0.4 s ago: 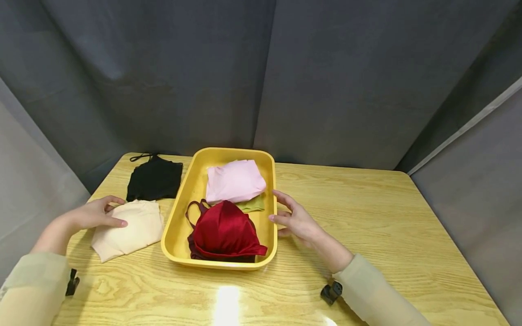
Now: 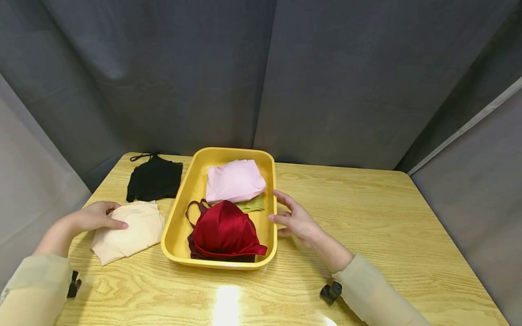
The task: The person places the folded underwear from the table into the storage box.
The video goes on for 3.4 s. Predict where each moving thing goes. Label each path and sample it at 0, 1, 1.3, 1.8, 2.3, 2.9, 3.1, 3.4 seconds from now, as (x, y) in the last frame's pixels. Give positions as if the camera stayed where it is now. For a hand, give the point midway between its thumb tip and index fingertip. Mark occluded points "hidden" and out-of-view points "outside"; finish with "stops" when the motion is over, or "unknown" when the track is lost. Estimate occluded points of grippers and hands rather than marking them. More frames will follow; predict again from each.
folded cream bra: (130, 231) (128, 230) (128, 231) (133, 226) (136, 221) (132, 212) (132, 207) (136, 198)
left hand: (138, 217) (144, 209) (141, 211) (143, 202) (149, 199) (146, 190) (144, 185) (148, 177)

